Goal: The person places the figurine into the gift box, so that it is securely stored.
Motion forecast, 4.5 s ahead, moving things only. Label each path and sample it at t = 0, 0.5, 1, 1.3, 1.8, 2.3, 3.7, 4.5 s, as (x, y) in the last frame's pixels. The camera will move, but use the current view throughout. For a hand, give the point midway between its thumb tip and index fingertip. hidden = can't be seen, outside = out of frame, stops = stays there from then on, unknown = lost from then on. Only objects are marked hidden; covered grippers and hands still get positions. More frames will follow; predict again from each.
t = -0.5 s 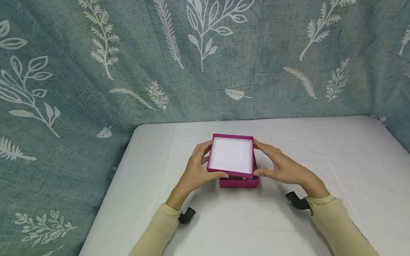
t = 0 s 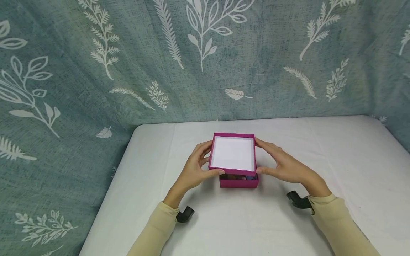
magenta gift box lid: (233, 154) (233, 153) (236, 149) (236, 147) (237, 143) (236, 137) (238, 148) (238, 152)
right hand: (257, 153) (258, 153) (258, 150) (259, 148) (261, 143) (261, 143) (262, 149) (257, 152)

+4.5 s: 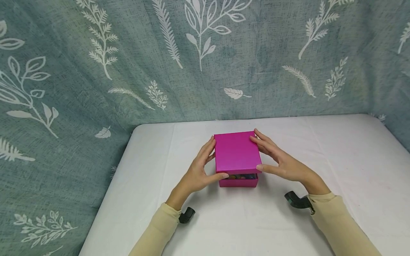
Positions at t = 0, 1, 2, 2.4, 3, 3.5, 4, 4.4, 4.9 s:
magenta gift box lid: (237, 151) (237, 157) (237, 161) (237, 162) stops
left hand: (225, 155) (227, 159) (229, 163) stops
right hand: (256, 151) (255, 156) (253, 161) stops

